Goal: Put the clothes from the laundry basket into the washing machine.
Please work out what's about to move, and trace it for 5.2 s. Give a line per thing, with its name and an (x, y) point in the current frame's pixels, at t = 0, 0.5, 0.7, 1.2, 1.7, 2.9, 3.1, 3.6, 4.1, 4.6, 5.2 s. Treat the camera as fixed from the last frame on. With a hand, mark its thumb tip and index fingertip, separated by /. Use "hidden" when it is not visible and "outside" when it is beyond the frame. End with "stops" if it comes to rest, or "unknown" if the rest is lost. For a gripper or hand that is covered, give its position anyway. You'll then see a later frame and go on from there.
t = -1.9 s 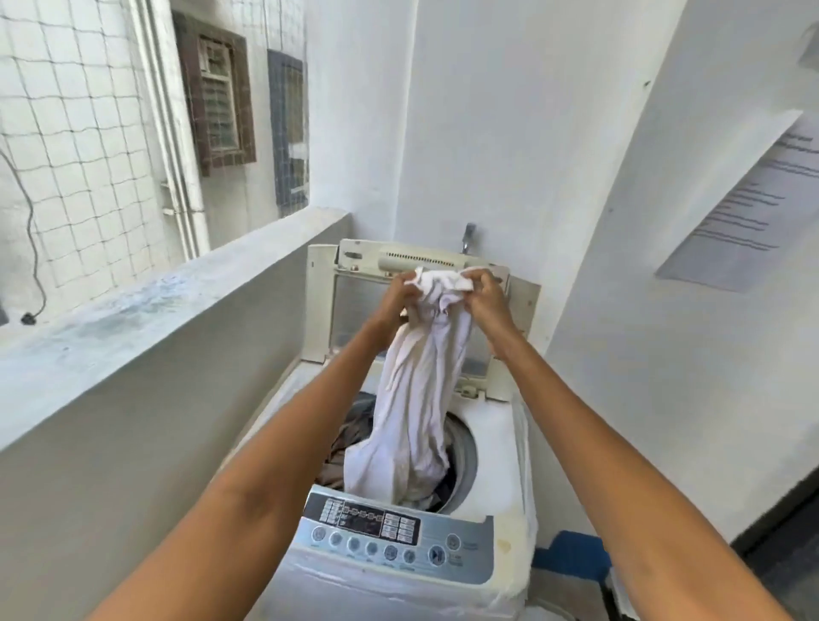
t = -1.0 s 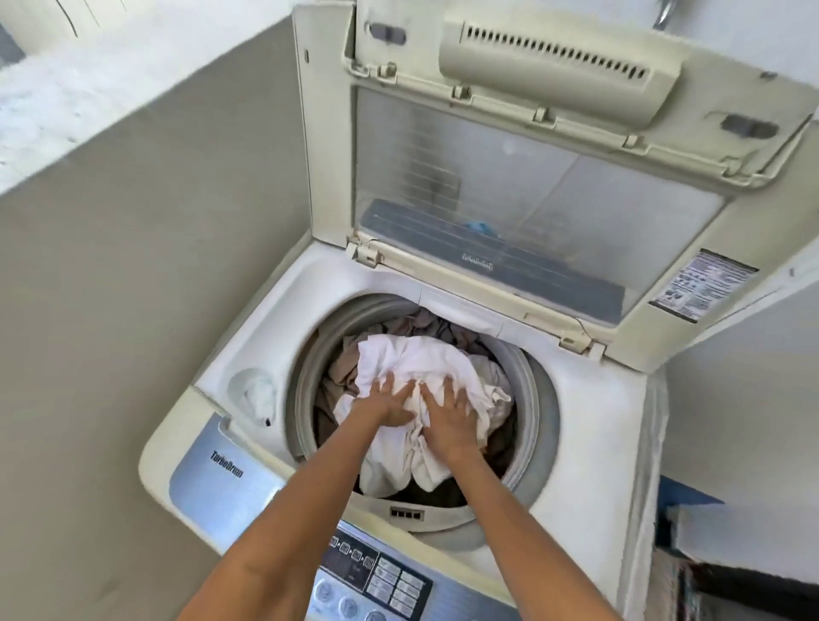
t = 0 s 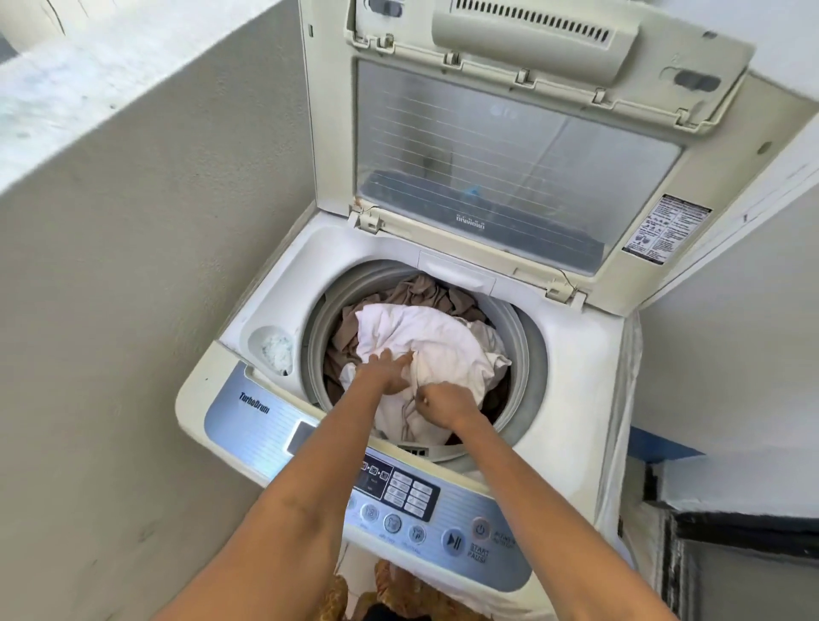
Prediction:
white shirt: hidden hidden (573, 594) (573, 594) (539, 546) (629, 570) (709, 594) (800, 601) outside outside (605, 370)
left hand: (407, 381)/(406, 352) (531, 426)/(538, 418) (664, 522)/(664, 506) (685, 601)/(677, 585) (540, 558)/(527, 543) (598, 530)/(599, 535) (654, 528)/(657, 534) outside outside outside (434, 214)/(419, 193)
right hand: (420, 397)/(419, 398) (552, 444)/(544, 420) (679, 538)/(669, 511) outside/(709, 608) (549, 575)/(544, 563) (692, 554)/(688, 550) (813, 590)/(807, 586) outside outside outside unknown

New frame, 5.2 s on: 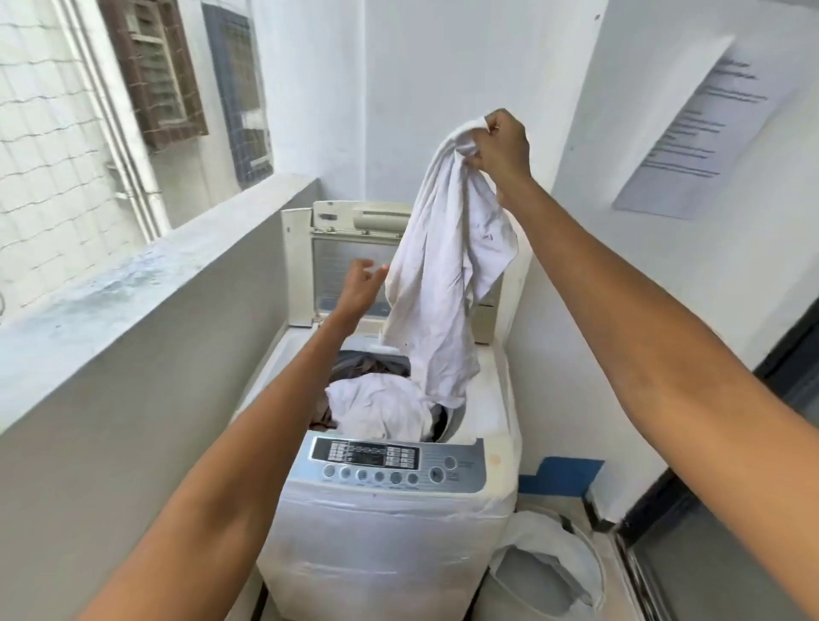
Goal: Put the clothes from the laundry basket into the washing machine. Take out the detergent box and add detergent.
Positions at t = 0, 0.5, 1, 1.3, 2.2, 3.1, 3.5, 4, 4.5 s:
white shirt: (442, 269) (365, 372) (376, 383) (380, 395) (359, 386) stops
left hand: (386, 270)/(375, 270) (324, 336)/(315, 357) (370, 357)/(369, 358) (388, 386)/(382, 377) (359, 370)/(358, 375) (358, 345)/(371, 356) (359, 344)/(372, 352) (366, 341)/(387, 354) (376, 356)/(369, 348)
right hand: (477, 141)/(479, 138) (393, 332)/(398, 337) (406, 397)/(399, 392) (417, 413)/(413, 412) (391, 387)/(385, 384) (408, 356)/(396, 359) (410, 350)/(395, 348) (415, 356)/(395, 356) (409, 353)/(412, 357)

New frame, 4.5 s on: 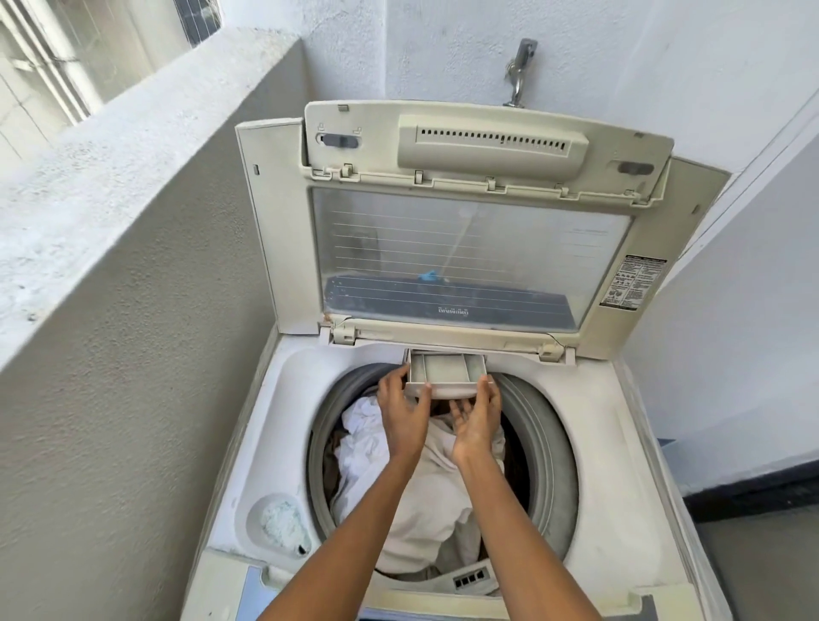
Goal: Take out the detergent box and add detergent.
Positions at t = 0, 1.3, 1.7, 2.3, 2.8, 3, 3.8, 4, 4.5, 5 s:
left hand: (426, 385)/(413, 368) (327, 376)/(330, 350) unknown
right hand: (478, 378)/(480, 377) (398, 370)/(390, 346) unknown

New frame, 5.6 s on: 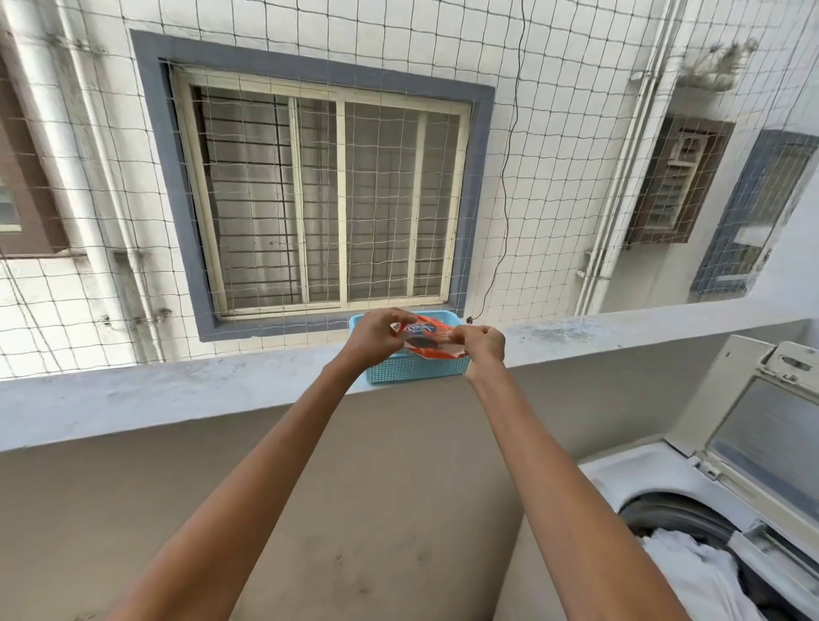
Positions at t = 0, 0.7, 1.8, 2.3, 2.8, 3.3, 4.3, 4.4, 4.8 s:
white plastic spoon: (442, 338) (454, 340) (645, 409) (783, 536) (816, 576) (811, 561) outside (806, 527) (693, 405)
left hand: (407, 339)/(415, 319) (413, 330)/(417, 309) (608, 372)/(610, 365) (707, 503)/(702, 497) (744, 559)/(752, 546) (743, 572)/(759, 548) (735, 539)/(748, 521) (724, 507)/(737, 497) (642, 403)/(650, 388)
right hand: (448, 337)/(461, 331) (465, 345)/(475, 341) (670, 429)/(689, 432) (798, 555)/outside outside outside outside outside (737, 437)/(773, 447)

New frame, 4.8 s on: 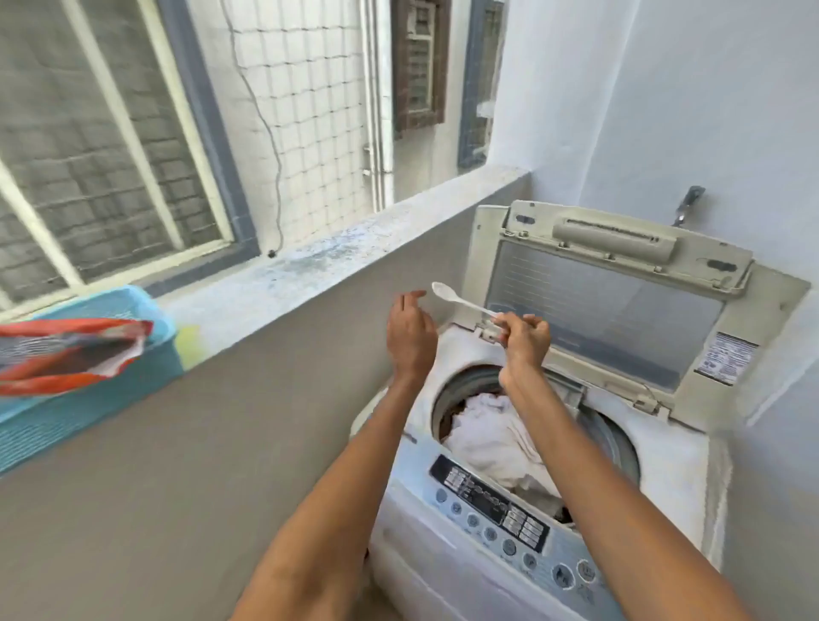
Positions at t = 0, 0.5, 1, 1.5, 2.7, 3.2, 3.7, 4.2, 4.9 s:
orange detergent packet: (67, 356) (67, 356) (103, 334) (74, 354) (64, 343) (52, 354) stops
white plastic spoon: (459, 300) (204, 284) (141, 334) hidden (141, 329) (180, 313) (422, 317) (581, 388) (569, 391)
left hand: (415, 315)/(420, 294) (114, 251)/(118, 232) (29, 343)/(48, 306) (21, 300)/(73, 283) outside/(8, 282) (20, 255)/(60, 266) (344, 295)/(351, 300) (516, 386)/(512, 399) (532, 395)/(533, 389)
right hand: (499, 317)/(525, 317) (258, 283)/(268, 278) (171, 310)/(189, 291) (39, 330)/(51, 292) (184, 324)/(191, 315) (259, 307)/(256, 303) (481, 319)/(488, 319) (602, 390)/(627, 394) (594, 403)/(603, 399)

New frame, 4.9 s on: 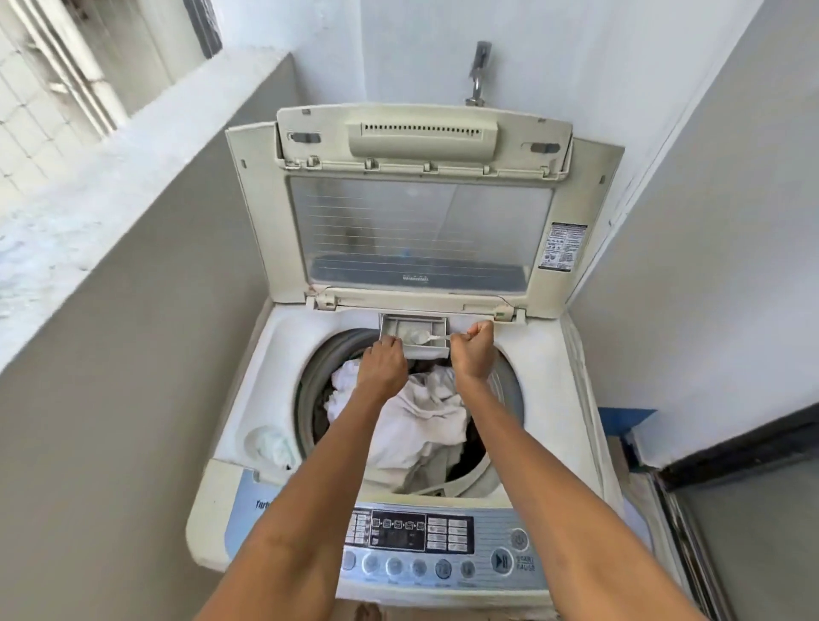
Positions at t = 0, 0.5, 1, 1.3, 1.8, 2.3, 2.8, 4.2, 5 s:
white plastic spoon: (433, 338) (423, 330) (419, 328) (329, 352) hidden hidden hidden hidden hidden
left hand: (397, 355)/(394, 345) (396, 363)/(399, 340) (360, 358)/(360, 335) (282, 409)/(274, 373) unknown
right hand: (460, 340)/(469, 333) (450, 322)/(448, 327) (448, 343)/(468, 345) (371, 360)/(404, 352) unknown

